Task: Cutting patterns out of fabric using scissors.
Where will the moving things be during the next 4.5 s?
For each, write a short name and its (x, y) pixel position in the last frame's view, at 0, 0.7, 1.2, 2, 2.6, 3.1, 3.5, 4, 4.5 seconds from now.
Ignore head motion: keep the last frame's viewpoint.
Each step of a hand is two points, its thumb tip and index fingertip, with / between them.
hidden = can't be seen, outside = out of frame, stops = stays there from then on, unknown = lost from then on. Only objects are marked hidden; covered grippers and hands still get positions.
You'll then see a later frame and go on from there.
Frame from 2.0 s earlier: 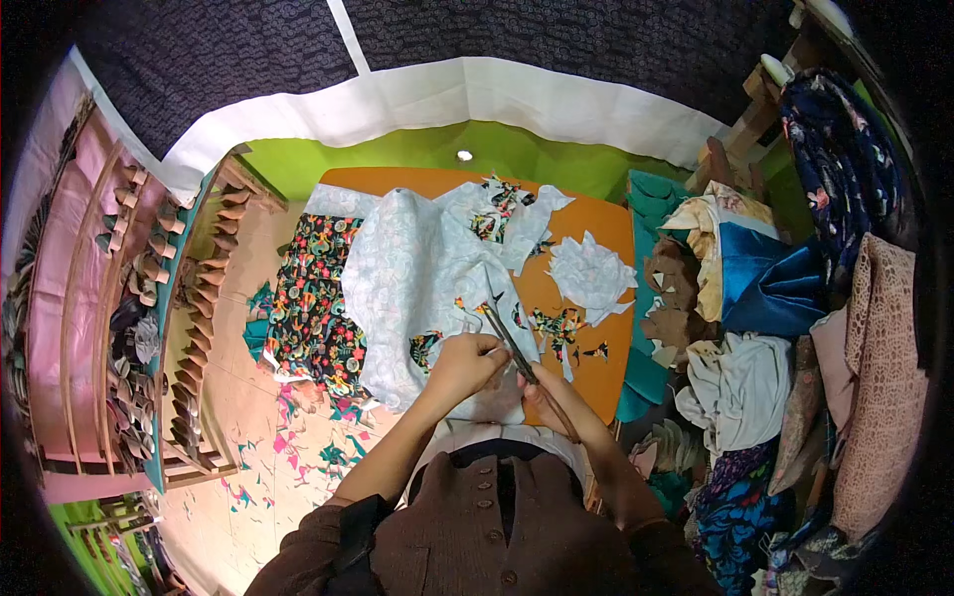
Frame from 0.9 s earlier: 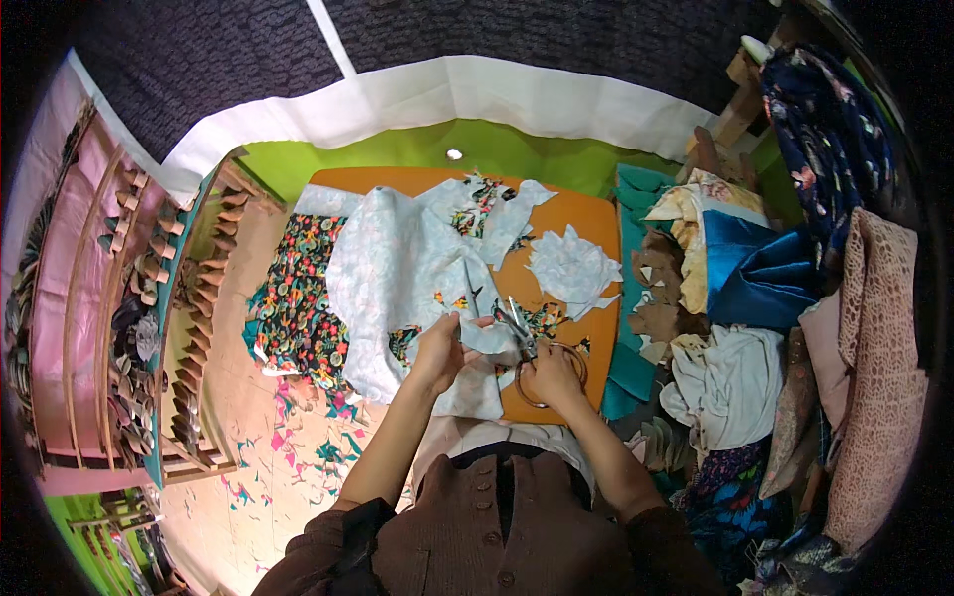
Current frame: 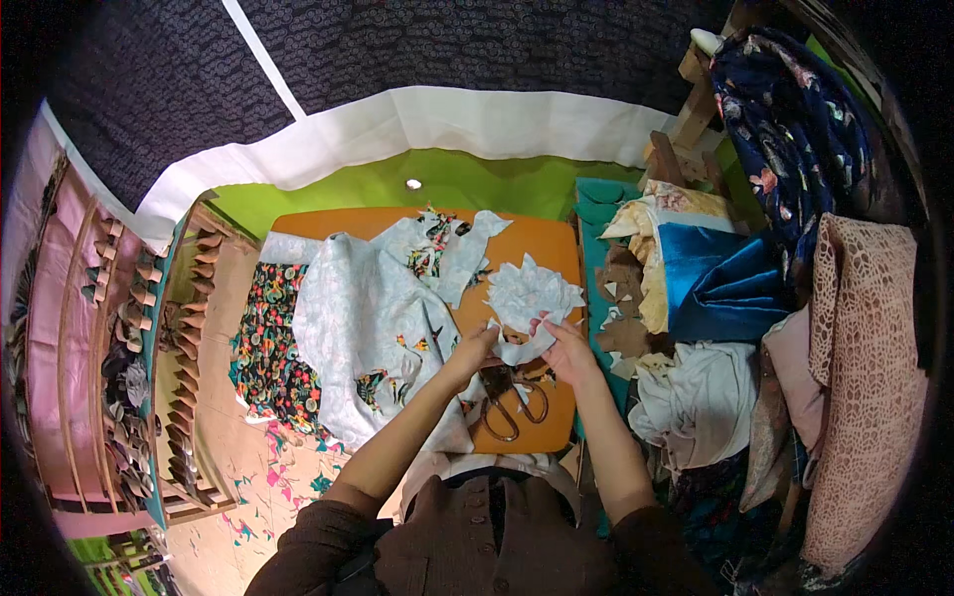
small pale fabric cutout: (522, 347) (530, 298) hidden hidden hidden hidden hidden hidden hidden
left hand: (498, 325)/(506, 327) (502, 326)/(489, 307) (447, 367)/(442, 343) (388, 438)/(385, 394) (367, 396)/(370, 384) (364, 422)/(365, 418) (361, 411)/(376, 416) (338, 421)/(343, 418) (329, 424)/(347, 418)
right hand: (549, 322)/(543, 313) (532, 317)/(519, 313) (442, 347)/(451, 324) (450, 383)/(479, 361) (447, 411)/(456, 395) (412, 419)/(434, 378) (448, 454)/(472, 400) (472, 448)/(501, 402) (481, 443)/(486, 399)

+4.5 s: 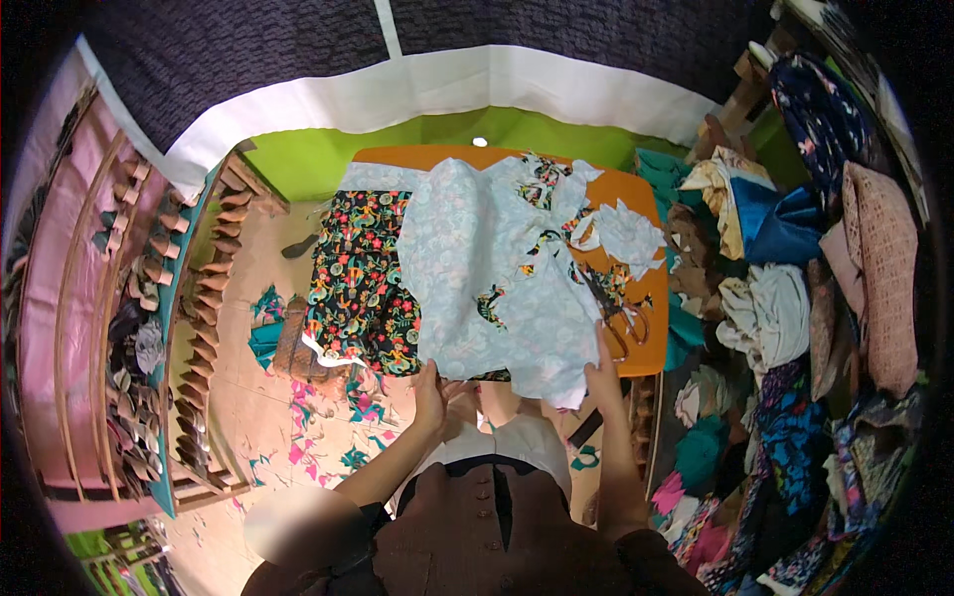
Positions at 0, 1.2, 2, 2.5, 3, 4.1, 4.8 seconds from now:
large metal scissors: (616, 311) (607, 312) (634, 333) (618, 392) (608, 418) (593, 379) (589, 380)
left hand: (429, 359)/(446, 354) (522, 369)/(501, 371) (553, 367)/(550, 362) (563, 372)/(555, 369) (557, 383)/(553, 380) (558, 372)/(529, 373) (564, 376)/(533, 373)
right hand: (593, 366)/(601, 319) (613, 337)/(615, 314) (622, 361)/(632, 337) (617, 408)/(606, 388) (614, 424)/(598, 425) (600, 375)/(592, 395) (595, 366)/(592, 396)

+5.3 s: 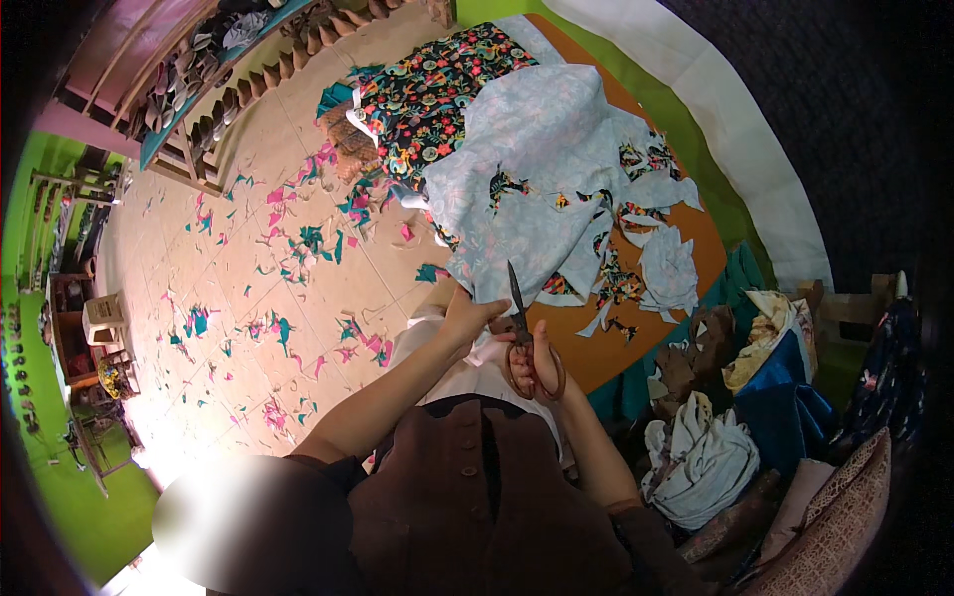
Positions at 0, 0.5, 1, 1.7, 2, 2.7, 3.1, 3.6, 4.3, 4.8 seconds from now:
large metal scissors: (523, 328) (524, 323) (529, 319) (527, 316) (530, 315) (531, 302) (531, 302) (521, 299) (514, 291) (515, 284)
left hand: (508, 303)/(492, 277) (512, 304)/(496, 280) (517, 312)/(501, 289) (508, 311)/(490, 281) (504, 323)/(485, 286) (504, 295)/(488, 263) (498, 289)/(499, 279) (496, 299)/(497, 288) (492, 302)/(491, 290) (494, 307)/(495, 295)
right hand: (543, 321)/(501, 339) (539, 313)/(499, 337) (544, 306)/(504, 334) (546, 302)/(528, 342) (548, 298)/(523, 334) (543, 291)/(521, 320) (543, 289)/(521, 321) (533, 285)/(517, 319) (524, 277)/(516, 314) (520, 272)/(518, 307)

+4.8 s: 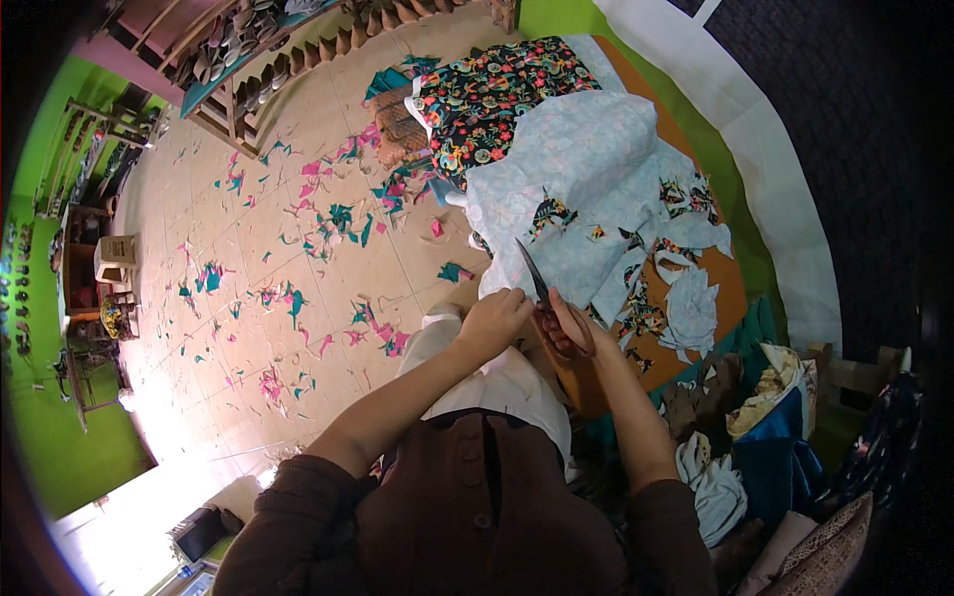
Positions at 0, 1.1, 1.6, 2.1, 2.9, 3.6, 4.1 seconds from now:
large metal scissors: (546, 298) (538, 297) (536, 290) (537, 287) (530, 277) (538, 279) (539, 287)
left hand: (520, 317)/(524, 306) (525, 304)/(518, 287) (525, 297)/(520, 283) (513, 300)/(513, 289) (504, 280)/(499, 274) (508, 244)/(498, 248) (496, 240)/(490, 240)
right hand: (553, 287)/(544, 322) (553, 283)/(527, 315) (550, 277)/(534, 314) (550, 274)/(543, 314) (548, 263)/(516, 293) (558, 271)/(521, 296) (554, 279)/(519, 302)

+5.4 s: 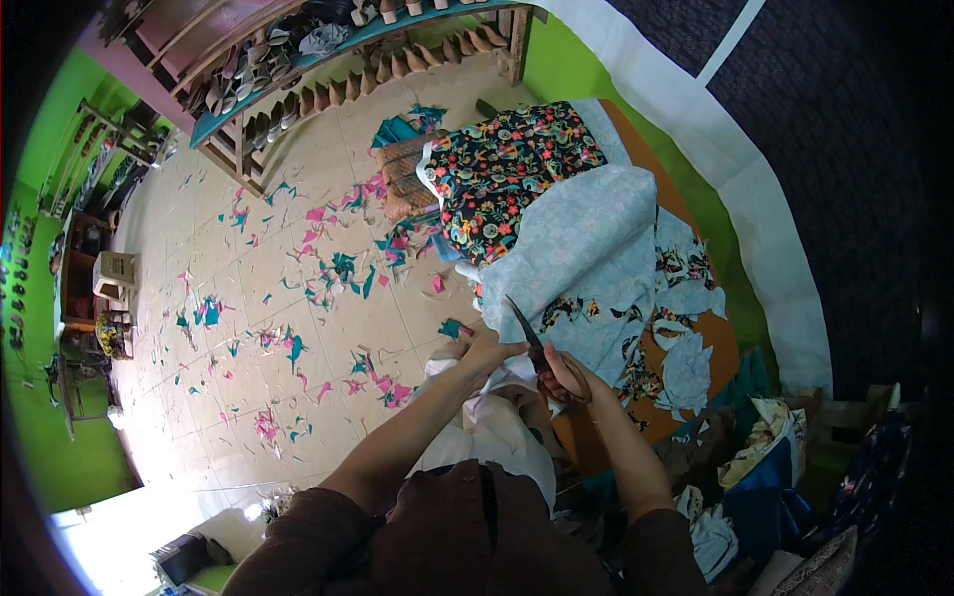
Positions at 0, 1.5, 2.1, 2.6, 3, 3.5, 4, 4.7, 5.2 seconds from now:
large metal scissors: (540, 352) (528, 341) (523, 335) (518, 335) (516, 333) (516, 333) (518, 337) (633, 397) (624, 391)
large floral fabric with pale reverse side: (563, 235) (556, 235) (557, 234) (556, 236) (555, 235) (554, 235) (556, 232) (587, 241) (597, 229)
left hand: (527, 345)/(523, 340) (502, 329)/(494, 345) (500, 335)/(492, 352) (497, 343)/(491, 355) (487, 334)/(488, 339) (481, 335)/(481, 340) (486, 339)/(490, 348) (595, 316)/(604, 318) (608, 323)/(604, 350)
right hand: (549, 339)/(539, 373) (541, 327)/(537, 365) (532, 324)/(527, 362) (526, 325)/(520, 357) (521, 324)/(513, 358) (522, 321)/(514, 360) (525, 331)/(522, 364) (663, 404)/(612, 397) (621, 374)/(615, 377)

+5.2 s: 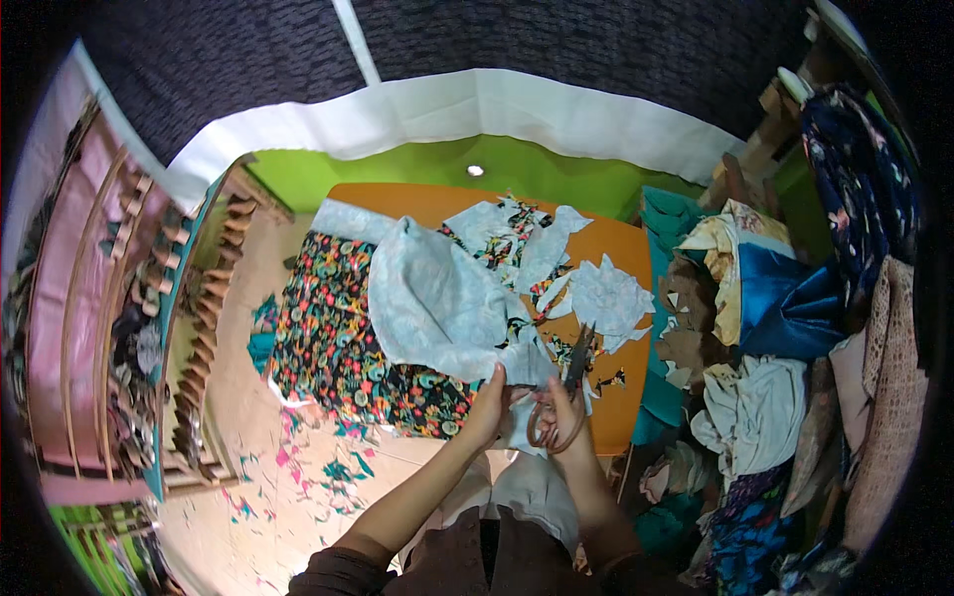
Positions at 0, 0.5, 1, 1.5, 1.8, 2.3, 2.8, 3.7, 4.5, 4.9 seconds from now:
large metal scissors: (571, 384) (567, 369) (523, 439) (500, 417) (498, 418) (495, 416) (495, 417) (495, 417) (486, 436) (471, 428)
left hand: (500, 363)/(525, 373) (489, 361)/(492, 372) (483, 374)/(479, 374) (476, 391)/(466, 384) (472, 386)/(465, 396) (472, 397)/(464, 395) (463, 386)/(451, 378) (470, 401)/(460, 382) (458, 382)/(459, 379) (438, 367)/(437, 368)
right hand: (553, 379)/(554, 381) (540, 363)/(558, 359) (534, 454)/(503, 441) (511, 429)/(488, 430) (513, 430)/(486, 434) (497, 427)/(483, 435) (496, 432)/(485, 432) (496, 431)/(490, 432) (490, 443)/(469, 442) (473, 442)/(457, 443)

